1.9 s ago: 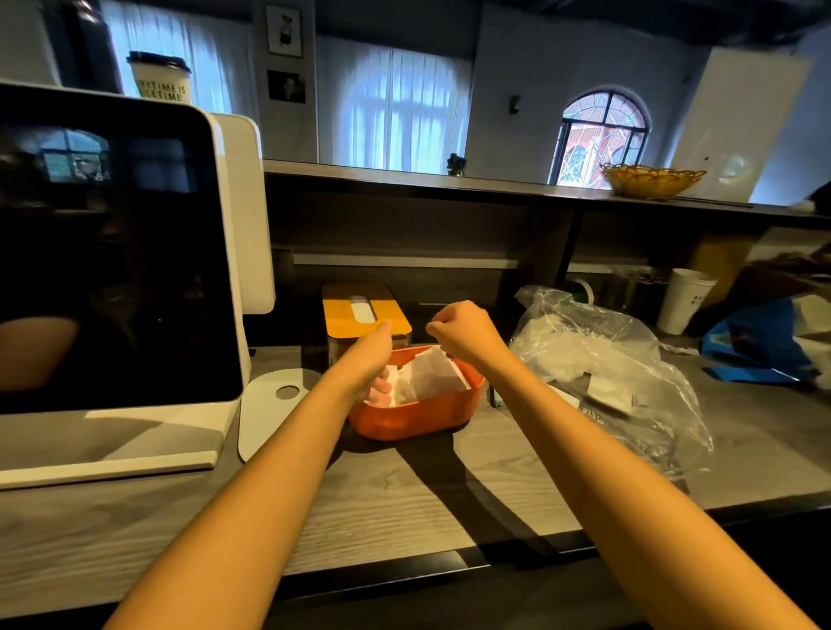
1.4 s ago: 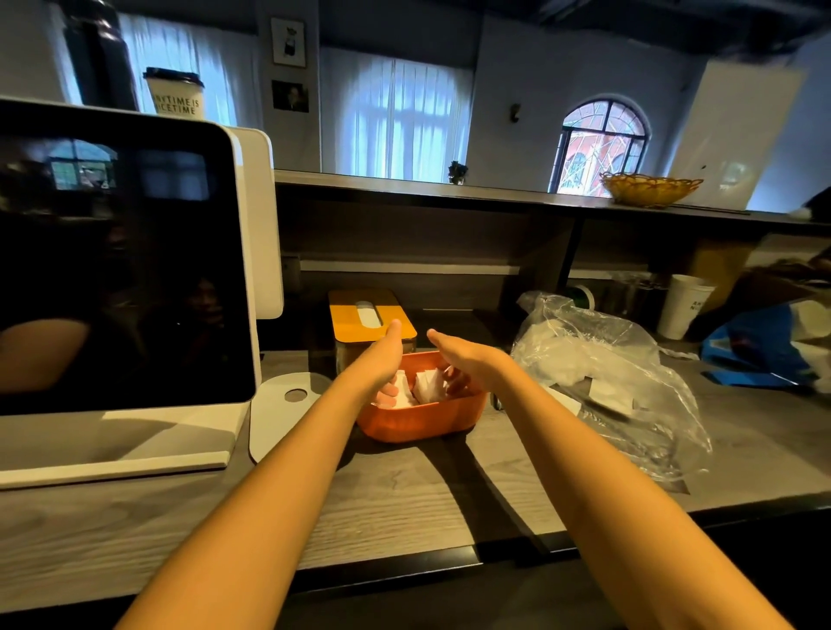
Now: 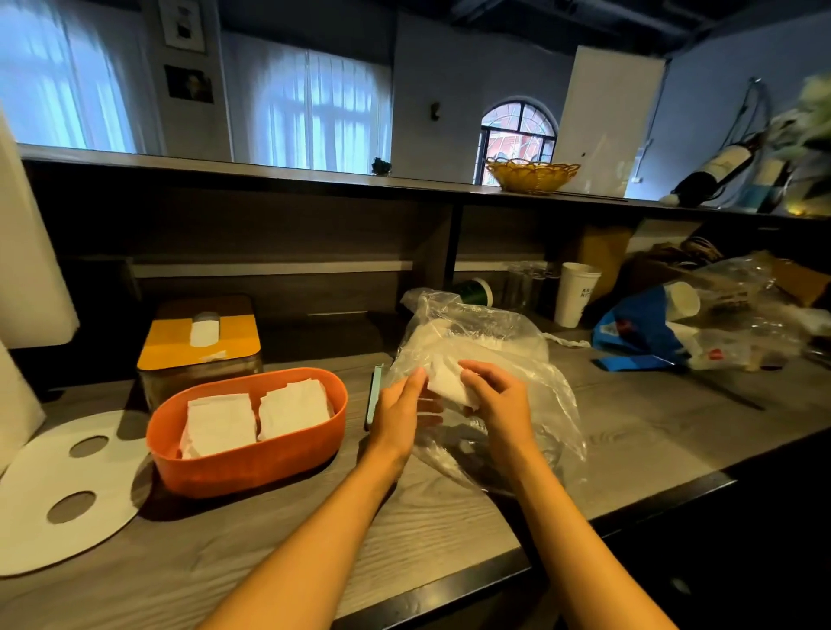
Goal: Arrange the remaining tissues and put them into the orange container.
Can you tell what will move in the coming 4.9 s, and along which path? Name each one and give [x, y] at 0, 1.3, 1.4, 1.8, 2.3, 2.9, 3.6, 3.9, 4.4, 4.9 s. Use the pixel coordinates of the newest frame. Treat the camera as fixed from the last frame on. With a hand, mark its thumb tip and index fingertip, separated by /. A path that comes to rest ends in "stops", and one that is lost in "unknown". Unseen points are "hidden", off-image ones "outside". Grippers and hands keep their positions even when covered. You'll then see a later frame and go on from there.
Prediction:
stack of white tissues: [447, 379] [432, 411] [432, 410] [443, 410] [429, 405] [431, 404] [455, 421] [461, 422] [463, 421] [464, 433]
folded white tissue: [492, 397] [492, 397] [492, 397] [492, 397] [487, 398] [507, 393] [472, 388] [479, 394] hidden hidden
left hand: [420, 368]/[439, 378] [437, 395]/[432, 384] [436, 388]/[427, 384] [443, 376]/[446, 391] [431, 376]/[446, 387] [430, 380]/[440, 386] [464, 417]/[467, 397] [471, 424]/[472, 399] [433, 379]/[471, 391] [470, 423]/[489, 417]
right hand: [464, 373]/[456, 365] [486, 372]/[469, 383] [503, 361]/[484, 383] [498, 358]/[491, 380] [476, 403]/[487, 390] [516, 359]/[502, 357] [479, 383]/[477, 365] [471, 390]/[468, 365] [479, 379]/[469, 372] [476, 381]/[468, 380]

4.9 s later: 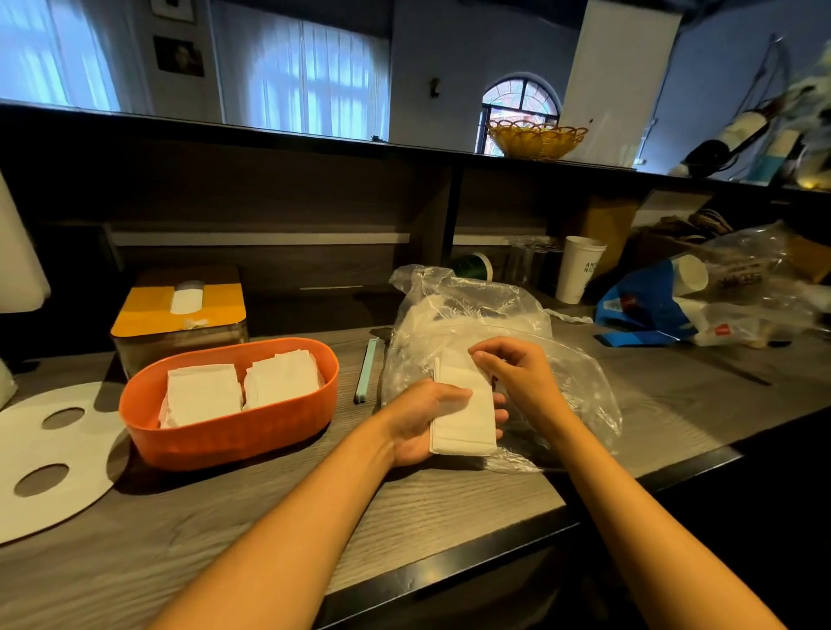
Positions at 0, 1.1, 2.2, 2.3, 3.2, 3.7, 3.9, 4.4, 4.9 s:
stack of white tissues: [462, 405] [467, 398] [436, 369] [421, 385] [298, 477] [227, 396] [258, 337] [208, 382] [202, 387]
left hand: [469, 395]/[489, 389] [426, 344]/[474, 367] [423, 375]/[423, 357] [405, 387]/[405, 365] [292, 467]/[297, 444] [224, 405]/[196, 345] [114, 340]/[122, 317] [62, 357]/[110, 337] [74, 361]/[116, 340]
right hand: [476, 352]/[467, 350] [485, 354]/[473, 358] [468, 366]/[468, 348] [452, 383]/[453, 352] [332, 445]/[325, 411] [245, 379]/[248, 367] [275, 329]/[274, 313] [209, 374]/[243, 359] [223, 380]/[240, 367]

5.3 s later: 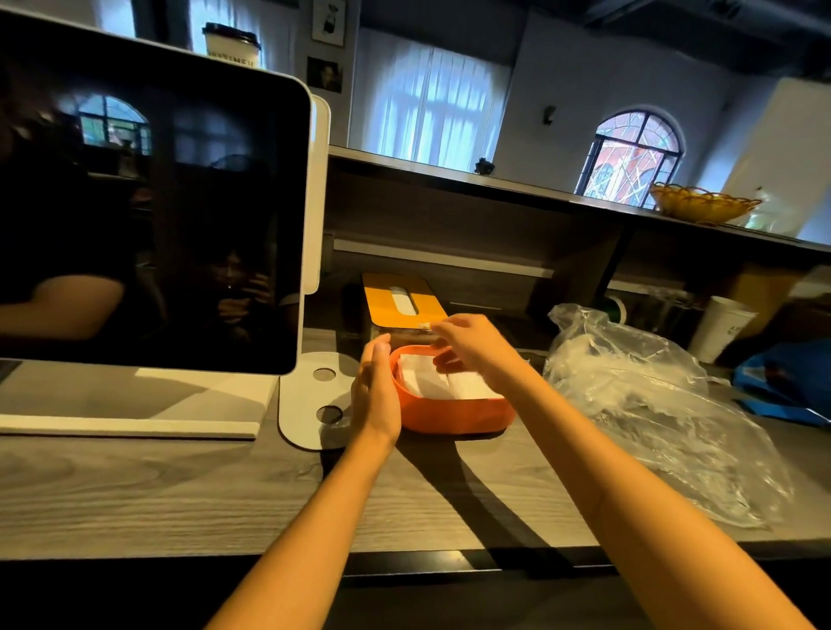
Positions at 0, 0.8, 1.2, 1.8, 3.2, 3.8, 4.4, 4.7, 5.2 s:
clear plastic bag: [656, 410] [656, 410] [644, 412] [619, 417] [652, 383] [659, 387] [649, 414] [655, 390] [662, 392]
left hand: [378, 341]/[389, 332] [560, 344]/[571, 329] [630, 317]/[609, 326] [610, 316]/[585, 335] [627, 282]/[630, 278] [638, 282]/[629, 290] [623, 345]/[615, 355] [613, 304]/[611, 322] [635, 333]/[633, 350]
right hand: [431, 323]/[430, 329] [606, 324]/[587, 322] [726, 343]/[720, 339] [675, 365]/[662, 379] [733, 311]/[720, 307] [758, 298]/[749, 316] [695, 377]/[693, 376] [727, 330]/[726, 331] [679, 366]/[649, 385]

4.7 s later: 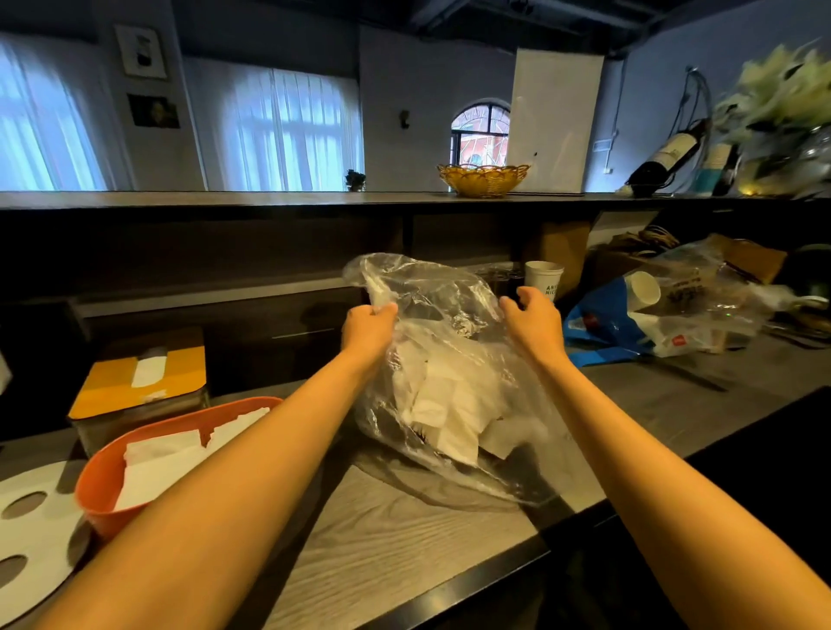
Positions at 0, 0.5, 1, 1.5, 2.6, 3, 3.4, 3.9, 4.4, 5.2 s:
thick stack of white tissues: [444, 413] [444, 413] [409, 422] [420, 416] [371, 390] [391, 402] [412, 394] [391, 397] [398, 394] [392, 397]
left hand: [390, 304]/[395, 323] [392, 336]/[399, 354] [381, 379]/[393, 383] [372, 390]/[388, 389] [368, 396]/[369, 392] [391, 413]/[386, 383] [405, 435]/[409, 406] [345, 391]/[378, 386] [353, 394]/[376, 388] [341, 389]/[356, 375]
right hand: [505, 300]/[508, 300] [450, 356]/[442, 380] [404, 447]/[419, 400] [440, 387]/[439, 382] [383, 370]/[388, 371] [388, 383]/[387, 374] [414, 370]/[420, 358] [393, 378]/[398, 356] [402, 373]/[405, 357] [400, 379]/[402, 377]

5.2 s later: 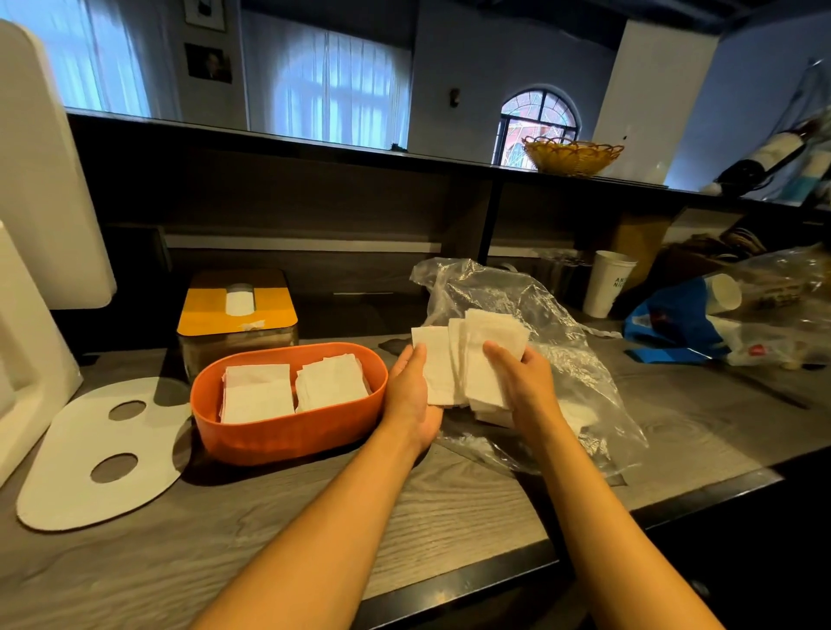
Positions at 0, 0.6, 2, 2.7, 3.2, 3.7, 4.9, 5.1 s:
thick stack of white tissues: [474, 361] [472, 374] [296, 477] [299, 491] [299, 494] [305, 500] [262, 514] [237, 494]
left hand: [424, 346]/[437, 336] [470, 374]/[475, 346] [258, 436]/[268, 434] [247, 442]/[256, 444] [255, 438]/[263, 443] [275, 444]/[284, 453] [269, 500]/[272, 453] [231, 472]/[226, 440]
right hand: [485, 344]/[485, 343] [468, 349]/[468, 339] [309, 430]/[323, 418] [345, 434]/[341, 444] [330, 442]/[319, 446] [332, 438]/[320, 449] [284, 450]/[283, 436] [242, 489]/[258, 445]

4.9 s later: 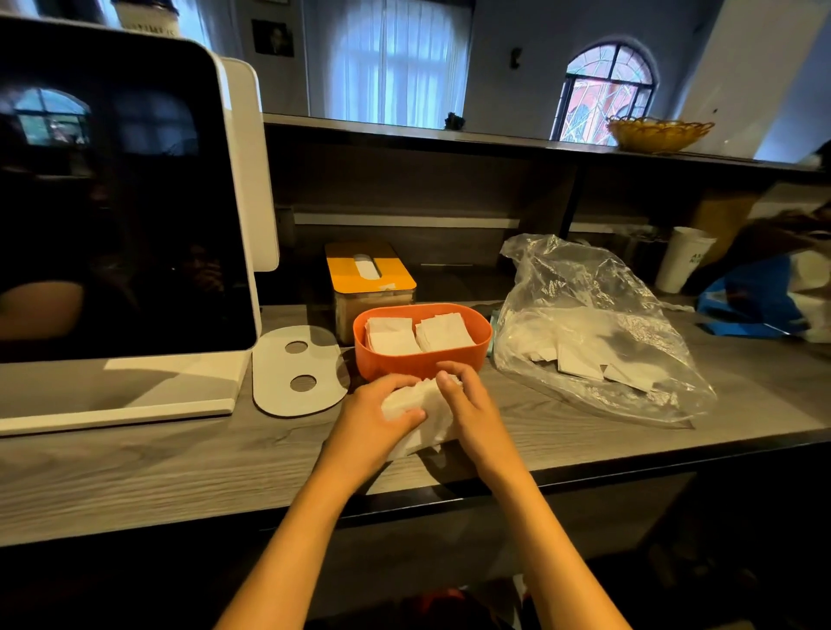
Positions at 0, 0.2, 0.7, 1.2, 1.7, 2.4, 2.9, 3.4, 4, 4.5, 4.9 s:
thick stack of white tissues: [421, 414] [405, 400] [421, 405] [402, 383] [415, 399] [416, 412] [407, 401] [408, 333] [390, 324] [376, 332] [393, 334]
left hand: [424, 406]/[424, 376] [401, 385]/[394, 364] [417, 387]/[416, 377] [398, 363]/[377, 345] [401, 375]/[396, 367] [397, 370]/[405, 383] [395, 388]/[391, 371] [410, 339]/[397, 305] [340, 313]/[349, 304] [334, 314]/[349, 305] [344, 316]/[356, 306]
right hand: [437, 373]/[430, 365] [414, 394]/[414, 370] [437, 359]/[421, 362] [422, 397]/[417, 382] [432, 370]/[436, 360] [429, 360]/[418, 391] [425, 376]/[418, 373] [418, 324]/[417, 324] [392, 320]/[408, 321] [366, 293]/[372, 317] [392, 264]/[381, 286]

